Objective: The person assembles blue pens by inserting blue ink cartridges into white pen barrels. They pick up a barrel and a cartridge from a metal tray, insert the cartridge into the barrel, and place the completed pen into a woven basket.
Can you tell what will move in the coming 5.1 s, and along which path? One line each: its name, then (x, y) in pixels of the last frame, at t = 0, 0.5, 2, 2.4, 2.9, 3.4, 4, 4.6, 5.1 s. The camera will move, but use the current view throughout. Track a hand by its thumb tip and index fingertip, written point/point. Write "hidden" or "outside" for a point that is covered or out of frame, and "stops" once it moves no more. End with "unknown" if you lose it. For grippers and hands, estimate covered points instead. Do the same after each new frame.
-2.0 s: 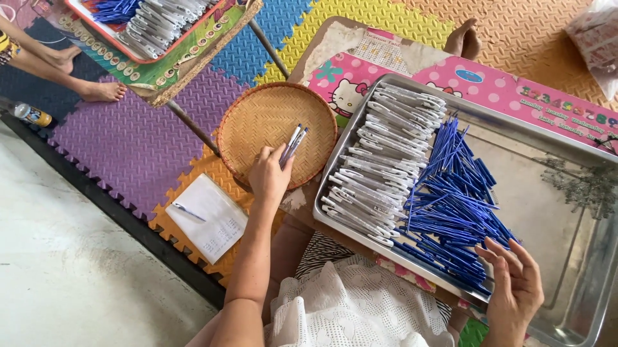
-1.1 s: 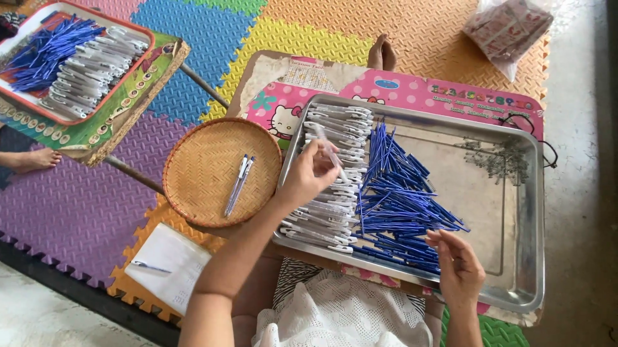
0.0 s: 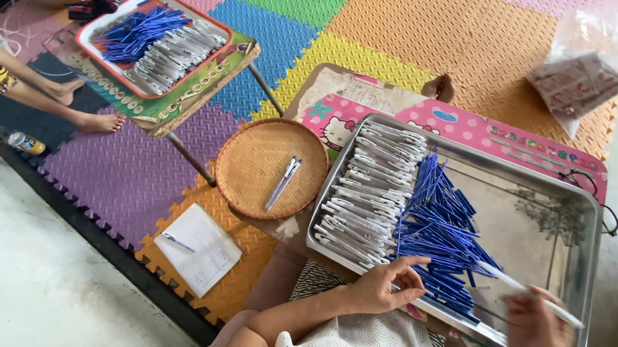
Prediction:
white pen barrel: (529, 293) hidden (559, 323) (557, 323) (559, 325) (561, 326) (564, 331) (553, 318) (456, 278)
left hand: (420, 297)/(430, 262) (419, 296)/(432, 283) (399, 234)/(400, 237) (412, 235)/(409, 239) (435, 238)/(442, 236) (483, 230)/(483, 224) (499, 245)/(505, 245) (495, 246)/(510, 239) (443, 284)/(454, 280)

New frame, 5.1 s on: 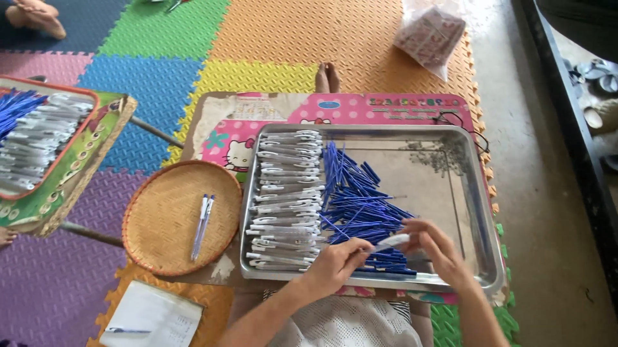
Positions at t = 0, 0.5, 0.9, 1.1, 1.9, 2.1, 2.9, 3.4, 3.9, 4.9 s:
white pen barrel: (377, 247) (347, 255) (349, 249) (349, 248) (520, 314) (590, 342) (355, 182) (313, 171) (311, 171) (317, 172)
blue ink cartridge: hidden hidden hidden hidden hidden hidden hidden hidden (377, 201) (391, 189)
left hand: (366, 258)/(373, 250) (346, 262)/(350, 253) (345, 258)/(351, 249) (345, 257)/(351, 247) (511, 215)/(574, 246) (506, 293)/(531, 257) (368, 192)/(371, 184) (333, 175)/(332, 170) (327, 175)/(332, 170) (336, 177)/(340, 171)
right hand: (416, 241)/(403, 226) (410, 228)/(402, 218) (425, 194)/(426, 178) (438, 178)/(435, 166) (439, 176)/(438, 174) (438, 172)/(436, 168) (389, 191)/(390, 178) (375, 189)/(374, 183) (381, 209)/(380, 199) (397, 193)/(395, 185)

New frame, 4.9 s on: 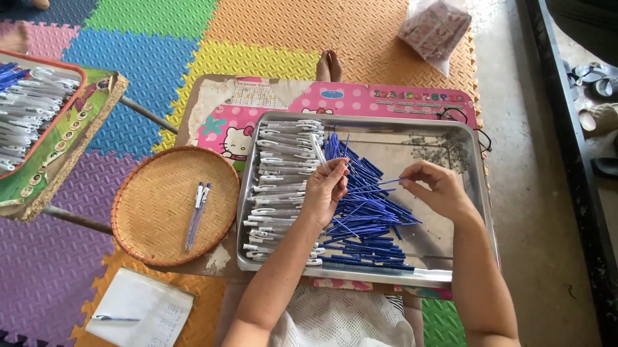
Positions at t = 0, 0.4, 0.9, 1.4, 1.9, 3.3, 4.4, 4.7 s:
white pen barrel: (323, 160) (330, 162) (338, 165) (339, 166) (340, 171) (375, 199) stops
blue ink cartridge: (398, 180) (399, 176) (411, 170) (407, 172) (387, 175) (430, 164) (432, 165) (421, 166)
left hand: (342, 165)/(346, 160) (350, 170)/(354, 164) (360, 181)/(361, 169) (361, 181)/(362, 169) (369, 185)/(362, 172) (376, 194)/(396, 197) (381, 198)/(398, 200) (381, 197)/(399, 197)
right hand: (404, 184)/(403, 176) (405, 180)/(404, 172) (411, 172)/(409, 167) (406, 172)/(405, 169) (386, 176)/(382, 174) (432, 161)/(424, 153) (432, 164)/(421, 157) (419, 169)/(411, 160)

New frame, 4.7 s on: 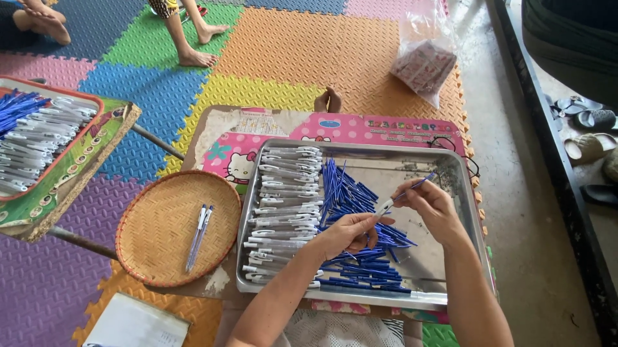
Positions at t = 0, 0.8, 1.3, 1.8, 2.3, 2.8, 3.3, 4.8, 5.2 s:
white pen barrel: (374, 218) (364, 206) (365, 204) (365, 207) (364, 207) (363, 206) (364, 205) (364, 207) (305, 231)
left hand: (375, 217)/(392, 217) (367, 206)/(383, 209) (368, 205)/(380, 213) (367, 207)/(380, 211) (367, 206)/(382, 208) (368, 207)/(380, 211) (370, 207)/(380, 212) (366, 204)/(381, 209) (306, 232)/(319, 216)
right hand: (410, 190)/(402, 182) (385, 200)/(375, 178) (383, 202)/(374, 178) (383, 202)/(374, 179) (381, 202)/(373, 178) (381, 202)/(372, 178) (382, 203)/(372, 178) (382, 202)/(372, 178) (426, 181)/(421, 162)

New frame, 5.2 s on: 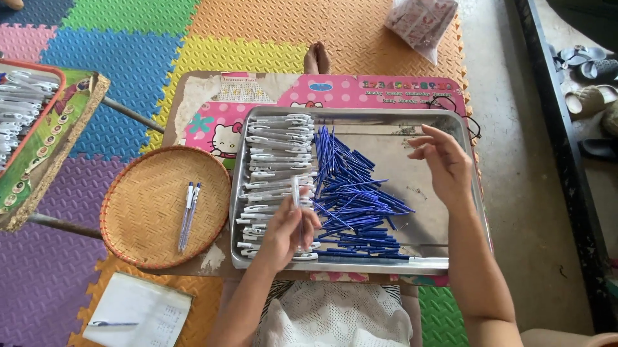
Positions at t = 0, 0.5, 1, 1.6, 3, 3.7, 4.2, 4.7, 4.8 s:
white pen barrel: (297, 208) (312, 261) (311, 259) (310, 263) (331, 191) (342, 196) (344, 192) (340, 187) (345, 187)
short blue pen plunger: hidden hidden hidden (367, 154) (380, 167) (377, 170) hidden hidden hidden
left hand: (299, 210)/(312, 191) (315, 264)/(333, 250) (313, 262)/(333, 249) (314, 261)/(333, 250) (332, 176)/(358, 179) (341, 189)/(359, 197) (344, 186)/(359, 192) (342, 179)/(360, 177) (345, 181)/(363, 176)
right hand: (425, 148)/(421, 128) (384, 168)/(376, 161) (377, 170)/(375, 164) (378, 164)/(370, 158) (400, 162)/(385, 158) (385, 167)/(373, 155) (372, 173)/(362, 154) (368, 174)/(359, 163) (367, 173)/(361, 161)

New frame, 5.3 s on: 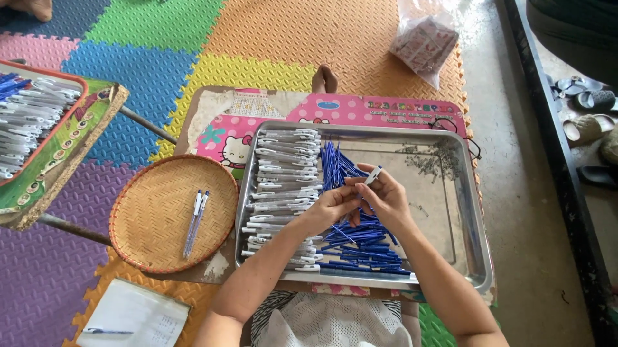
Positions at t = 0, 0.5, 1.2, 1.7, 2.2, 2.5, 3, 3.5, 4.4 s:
white pen barrel: (362, 191) (361, 196) (322, 183) (188, 214) stops
blue ink cartridge: hidden hidden hidden hidden hidden hidden hidden (463, 147) (396, 168)
left hand: (358, 202)/(370, 194) (356, 202)/(371, 190) (321, 193)/(324, 176) (200, 223)/(184, 208) (287, 178)/(284, 158) (333, 164)/(333, 146) (428, 187)/(427, 176) (413, 180)/(415, 170) (352, 180)/(361, 173)
right hand: (359, 189)/(359, 164) (390, 169)/(360, 180) (369, 181)/(373, 154) (369, 171)/(371, 149) (350, 174)/(341, 165) (345, 166)/(343, 165) (470, 144)/(473, 141) (473, 146)/(472, 146) (410, 165)/(413, 162)

